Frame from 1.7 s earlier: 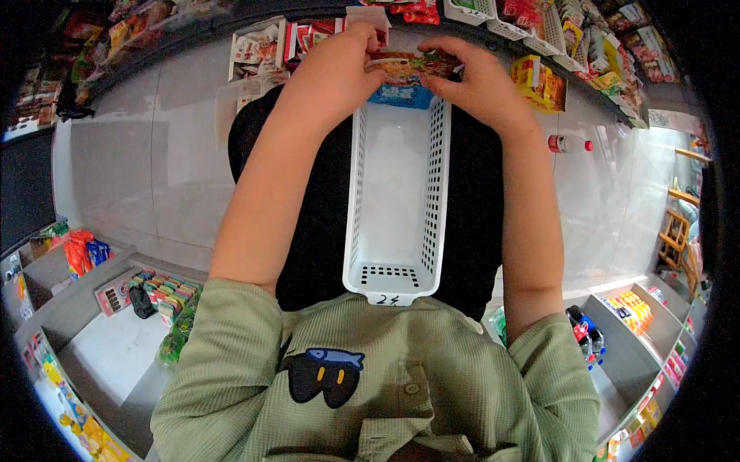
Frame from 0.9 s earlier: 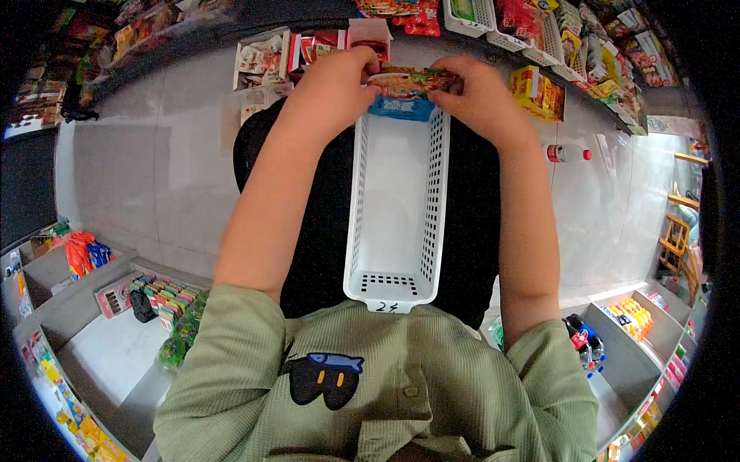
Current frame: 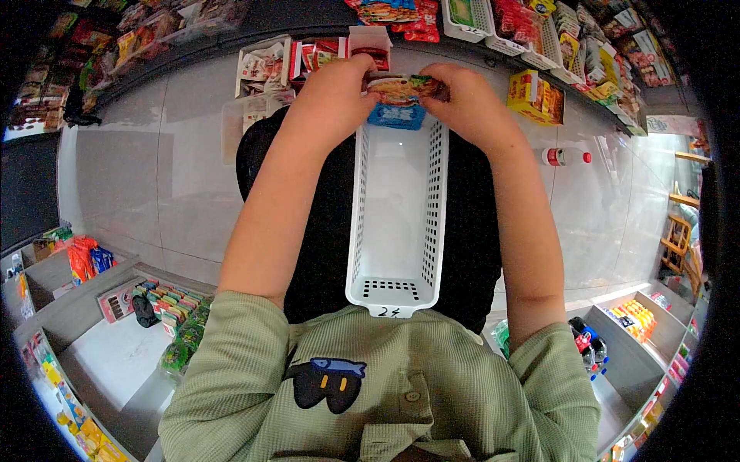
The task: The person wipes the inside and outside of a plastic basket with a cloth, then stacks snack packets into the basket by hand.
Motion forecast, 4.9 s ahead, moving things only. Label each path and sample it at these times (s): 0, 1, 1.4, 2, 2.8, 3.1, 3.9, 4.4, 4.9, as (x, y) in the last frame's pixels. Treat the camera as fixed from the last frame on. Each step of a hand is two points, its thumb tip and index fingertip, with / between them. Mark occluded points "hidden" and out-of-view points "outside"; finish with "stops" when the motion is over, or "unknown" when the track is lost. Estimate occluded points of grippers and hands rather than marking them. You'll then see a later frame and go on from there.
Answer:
blue and orange snack packets: (385, 9) (385, 9) (387, 3) (379, 5) outside outside (421, 28) (421, 26) (420, 81)
left hand: (374, 94)/(368, 71) (363, 22)/(356, 22) (371, 22)/(368, 11) (375, 26)/(375, 17) (385, 4)/outside outside outside outside (413, 76)/(399, 41)
right hand: (425, 98)/(424, 79) (438, 21)/(433, 24) (400, 11)/(398, 14) (389, 13)/(394, 16) outside outside (451, 12)/(459, 11) (466, 13)/(461, 11) (444, 72)/(441, 60)

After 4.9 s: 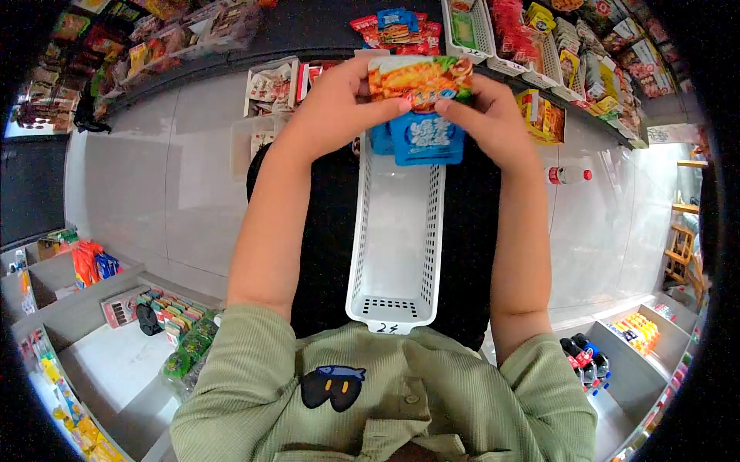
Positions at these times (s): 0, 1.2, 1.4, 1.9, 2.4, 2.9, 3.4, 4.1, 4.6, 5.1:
blue and orange snack packets: (420, 109) (403, 144) (402, 143) (404, 139) stops
left hand: (411, 108)/(398, 71) (388, 145)/(384, 127) (388, 145)/(388, 124) (379, 139)/(373, 119) (378, 131)/(374, 114) (377, 131)/(366, 119) (369, 109)/(351, 107) (377, 47)/(380, 39) (388, 38)/(386, 32) (393, 38)/(391, 37)
right hand: (440, 102)/(438, 89) (430, 152)/(435, 138) (430, 150)/(437, 137) (436, 142)/(439, 129) (437, 136)/(447, 128) (434, 138)/(441, 123) (427, 129)/(448, 111) (429, 34)/(427, 41) (409, 29)/(412, 37) (401, 37)/(401, 41)

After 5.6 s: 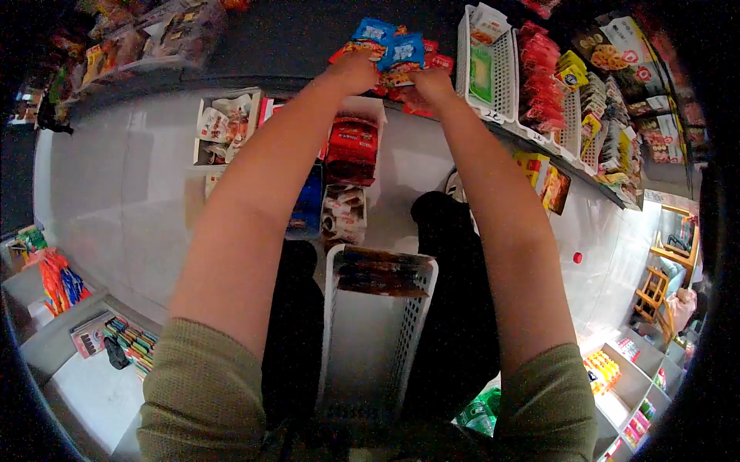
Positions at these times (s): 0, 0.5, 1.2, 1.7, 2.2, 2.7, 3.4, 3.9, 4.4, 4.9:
blue and orange snack packets: (388, 51) (384, 48) (391, 49) (392, 50) (397, 45) (405, 36) (447, 293) (387, 308) (374, 295) (377, 289)
left hand: (375, 72)/(372, 56) (370, 61)/(372, 44) (371, 69)/(357, 50) (365, 61)/(362, 51) (391, 73)/(398, 60) (395, 25)/outside (451, 386)/(422, 290) (361, 360)/(358, 330) (341, 329)/(335, 314) (341, 325)/(335, 304)
right hand: (405, 80)/(406, 78) (405, 70)/(405, 69) (409, 66)/(410, 71) (412, 67)/(414, 70) (406, 59)/(403, 61) (422, 23)/(420, 24) (497, 411)/(505, 354) (421, 342)/(431, 322) (411, 326)/(419, 307) (436, 309)/(442, 292)

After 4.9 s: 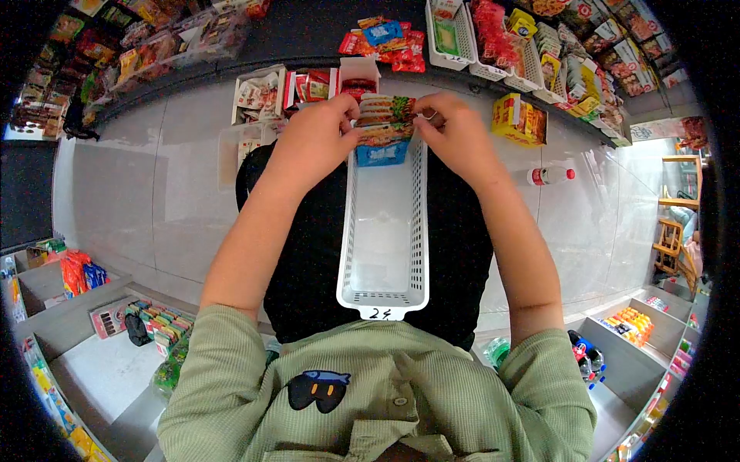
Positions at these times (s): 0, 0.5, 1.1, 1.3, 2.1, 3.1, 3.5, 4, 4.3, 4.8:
blue and orange snack packets: (382, 32) (382, 32) (382, 32) (382, 32) (381, 29) (382, 31) (383, 30) (363, 25) (369, 7) outside
single blue snack packet: hidden hidden hidden (361, 58) (358, 52) (334, 39) (339, 33) (332, 40) stops
left hand: (357, 132)/(351, 119) (324, 76)/(322, 80) (335, 49)/(333, 52) (335, 58)/(333, 61) (355, 57)/(350, 59) (320, 52)/(317, 51) (339, 35)/(336, 36) (363, 27)/(362, 28) (367, 13)/(367, 11) (380, 2)/outside
right hand: (421, 121)/(420, 108) (439, 93)/(438, 89) (400, 66)/(391, 49) (391, 63)/(379, 41) (379, 57)/(378, 38) (395, 54)/(388, 36) (393, 46)/(390, 37) (377, 43)/(374, 31) (396, 19)/(400, 11) (424, 9)/(415, 9)

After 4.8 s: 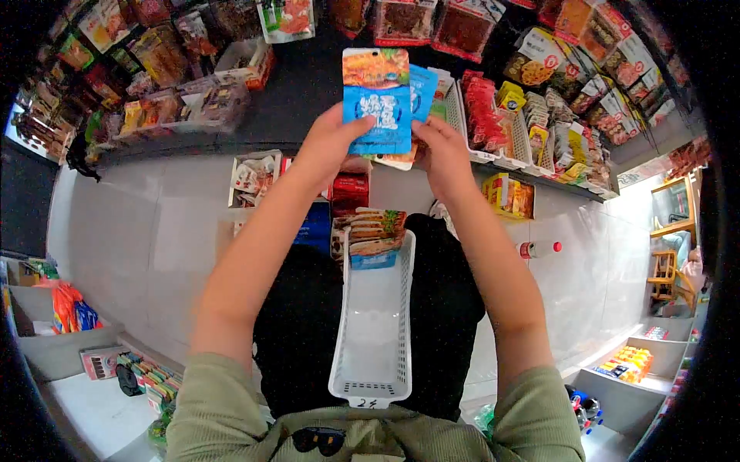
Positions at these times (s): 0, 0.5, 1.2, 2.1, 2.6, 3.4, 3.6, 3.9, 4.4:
blue and orange snack packets: (382, 104) (337, 157) (381, 212) (387, 192) (395, 213) (396, 228) (393, 232) (392, 233) (389, 237)
left hand: (372, 117)/(375, 111) (320, 158)/(330, 154) (369, 210)/(367, 193) (360, 194)/(357, 178) (381, 221)/(376, 203) (383, 248)/(383, 214) (388, 246)/(385, 217) stops
right hand: (416, 122)/(407, 120) (475, 168)/(468, 154) (416, 220)/(409, 207) (460, 176)/(450, 183) (447, 181)/(442, 189) (437, 185)/(427, 186) (433, 189)/(421, 190) (429, 195)/(420, 196) (422, 201)/(417, 198)

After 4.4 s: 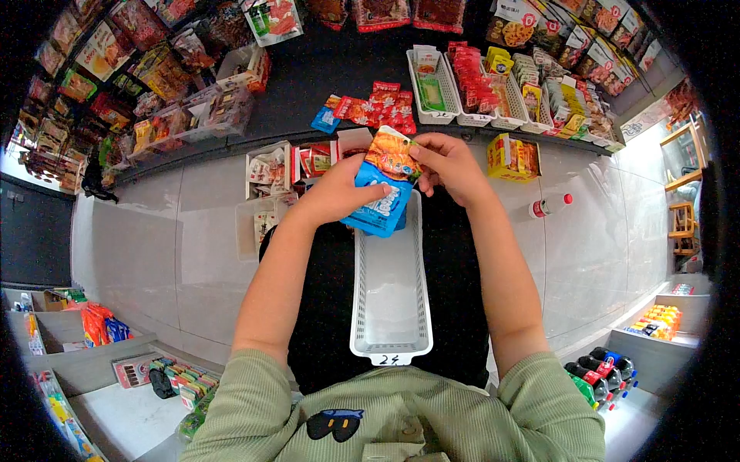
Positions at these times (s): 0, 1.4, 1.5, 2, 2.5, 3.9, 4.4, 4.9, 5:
blue and orange snack packets: (384, 181) (384, 184) (384, 184) (384, 184) (383, 185) (384, 228) (377, 232) (379, 225) (379, 225)
left hand: (390, 191)/(381, 171) (389, 192)/(380, 170) (388, 192)/(380, 170) (388, 193)/(380, 170) (388, 192)/(381, 172) (380, 184)/(377, 187) (380, 220)/(374, 207) (371, 214)/(368, 205) (372, 212)/(368, 205)
right hand: (412, 150)/(408, 150) (413, 148)/(410, 151) (413, 148)/(410, 151) (413, 149)/(411, 152) (410, 153)/(410, 153) (402, 212)/(404, 199) (397, 217)/(399, 207) (401, 213)/(404, 200) (407, 208)/(411, 195)

